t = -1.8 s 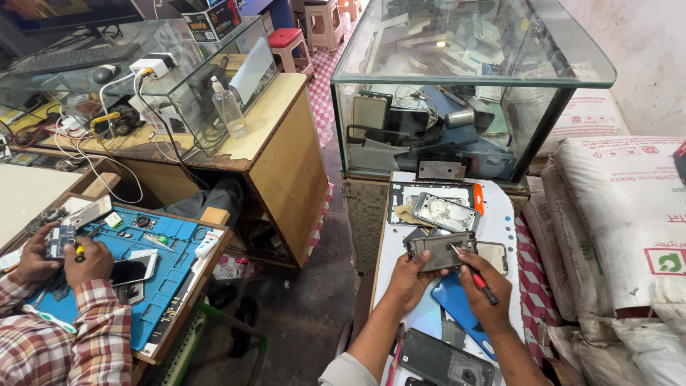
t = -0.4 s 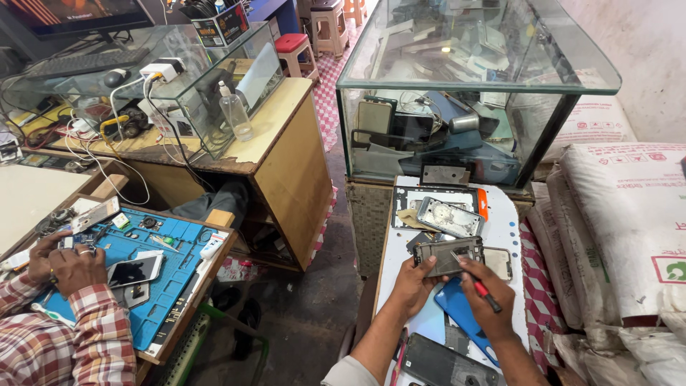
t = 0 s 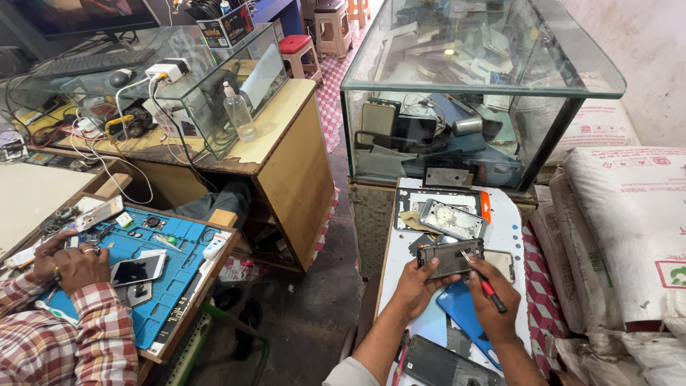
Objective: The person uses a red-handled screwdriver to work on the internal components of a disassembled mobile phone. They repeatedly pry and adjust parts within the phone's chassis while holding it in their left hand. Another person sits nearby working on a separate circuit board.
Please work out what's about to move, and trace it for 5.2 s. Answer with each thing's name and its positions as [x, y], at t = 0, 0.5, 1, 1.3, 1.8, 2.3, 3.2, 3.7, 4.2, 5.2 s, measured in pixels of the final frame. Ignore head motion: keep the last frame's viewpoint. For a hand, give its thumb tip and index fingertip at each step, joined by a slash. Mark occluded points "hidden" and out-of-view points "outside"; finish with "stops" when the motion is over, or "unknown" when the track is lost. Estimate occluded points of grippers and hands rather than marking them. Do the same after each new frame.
red-handled screwdriver: [487, 287] [480, 291] [484, 290] [482, 291] [486, 290] [475, 295] [477, 294] [484, 292] [489, 286] [482, 293]
right hand: [471, 274]/[472, 261] [466, 278]/[466, 266] [469, 276]/[469, 263] [467, 278]/[467, 265] [474, 275]/[477, 263] [462, 283]/[461, 269] [463, 281]/[462, 268] [469, 276]/[469, 264] [475, 274]/[477, 262] [466, 278]/[465, 268]

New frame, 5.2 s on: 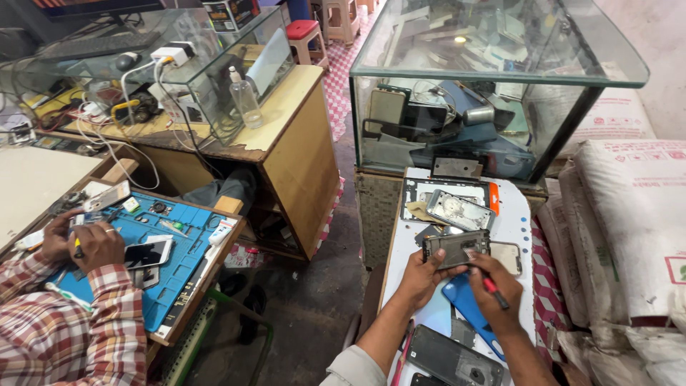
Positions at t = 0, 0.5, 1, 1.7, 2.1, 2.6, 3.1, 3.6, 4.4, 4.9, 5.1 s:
right hand: [473, 268]/[473, 257] [485, 264]/[486, 253] [472, 269]/[472, 258] [479, 264]/[480, 253] [472, 268]/[473, 256] [480, 266]/[482, 253] [465, 272]/[466, 259] [473, 267]/[474, 254] [480, 260]/[483, 246] [476, 256]/[477, 246] [478, 265]/[480, 255]

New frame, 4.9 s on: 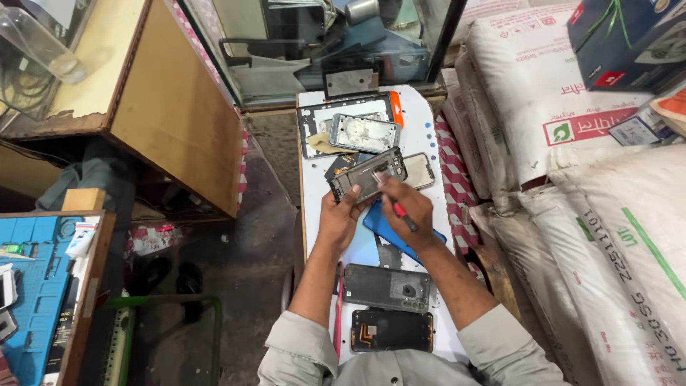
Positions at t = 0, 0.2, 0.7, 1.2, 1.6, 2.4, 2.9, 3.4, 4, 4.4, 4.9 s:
gray phone chassis: [368, 178] [373, 184] [384, 194] [380, 194] [381, 195] [379, 192] [385, 193] [378, 193] [378, 190] [376, 192] [395, 207]
red-handled screwdriver: [398, 208] [401, 217] [419, 216] [413, 219] [419, 218] [407, 220] [418, 219] [405, 222] [403, 226] [422, 222] [434, 214]
left hand: [357, 188]/[363, 182] [362, 194]/[368, 188] [372, 202]/[379, 197] [370, 202]/[378, 198] [370, 202]/[378, 198] [368, 197]/[376, 190] [373, 199]/[380, 193] [364, 201]/[372, 193] [366, 201]/[374, 193] [365, 199]/[372, 189] [383, 213]/[371, 209]
right hand: [387, 193]/[385, 183] [391, 201]/[390, 191] [406, 205]/[406, 194] [403, 205]/[403, 195] [406, 205]/[406, 196] [395, 206]/[394, 197] [405, 207]/[403, 196] [392, 211]/[391, 198] [391, 213]/[389, 200] [412, 205]/[414, 185] [419, 203]/[428, 191]

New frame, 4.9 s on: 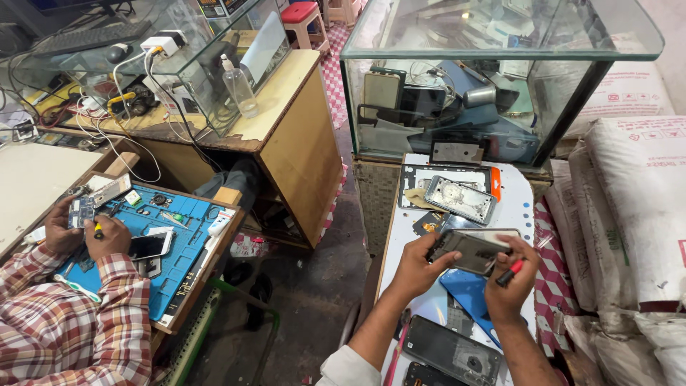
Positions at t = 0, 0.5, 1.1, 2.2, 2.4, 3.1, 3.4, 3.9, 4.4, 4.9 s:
gray phone chassis: [472, 252] [458, 250] [455, 252] stops
red-handled screwdriver: [513, 269] [504, 268] [500, 269] [496, 269] [496, 268] [496, 268] [495, 267] [495, 267] [496, 265] [502, 270]
left hand: [458, 255]/[446, 249] [408, 242]/[394, 224] [394, 240]/[394, 235] unknown
right hand: [498, 254]/[510, 244] [491, 250]/[492, 253] [487, 251]/[488, 254] [483, 252]/[484, 255] [482, 252]/[483, 255] [482, 251]/[483, 254] [481, 250]/[484, 254] [481, 250]/[484, 254] [481, 249]/[484, 253] [488, 251]/[490, 254]

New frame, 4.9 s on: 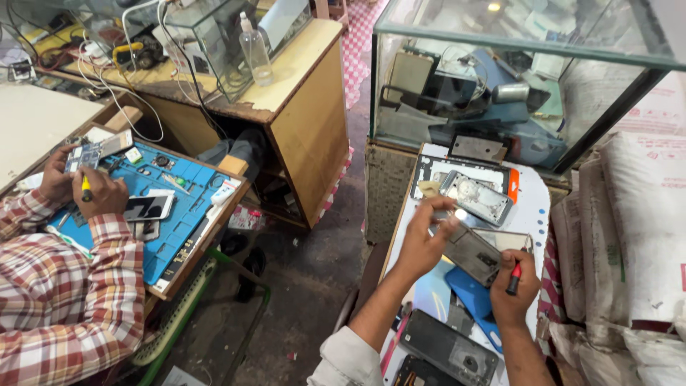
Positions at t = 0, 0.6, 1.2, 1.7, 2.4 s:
gray phone chassis: [471, 253] [475, 253] [466, 232] [467, 228] [410, 190]
red-handled screwdriver: [516, 273] [526, 272] [525, 269] [518, 265] [453, 223]
left hand: [458, 217]/[458, 203] [464, 242]/[478, 231] [448, 220]/[458, 212] [447, 220]/[456, 217] [388, 192]/[398, 186]
right hand: [505, 253]/[505, 256] [516, 252]/[518, 251] [529, 262]/[520, 238] [505, 252]/[516, 239] [439, 211]/[440, 198]

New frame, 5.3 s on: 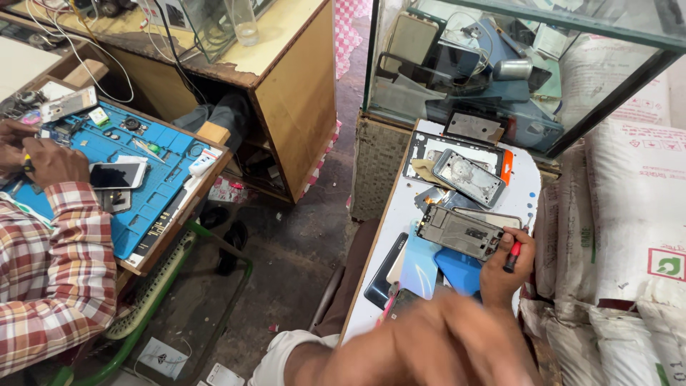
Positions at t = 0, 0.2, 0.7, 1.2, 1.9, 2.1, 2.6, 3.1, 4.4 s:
gray phone chassis: [461, 233] [460, 232] [462, 240] [460, 225] [461, 219] [461, 220] [457, 223] [458, 225] [387, 168]
red-handled screwdriver: [514, 251] [512, 251] [511, 251] [534, 261] [484, 258] [485, 260] [491, 255] [482, 258] [427, 196]
right hand: [506, 234]/[507, 231] [505, 235]/[506, 232] [507, 234]/[509, 231] [527, 247]/[534, 231] [476, 244]/[481, 232] [476, 245]/[481, 232] [474, 242]/[479, 226] [473, 241]/[478, 228] [414, 183]/[414, 172]

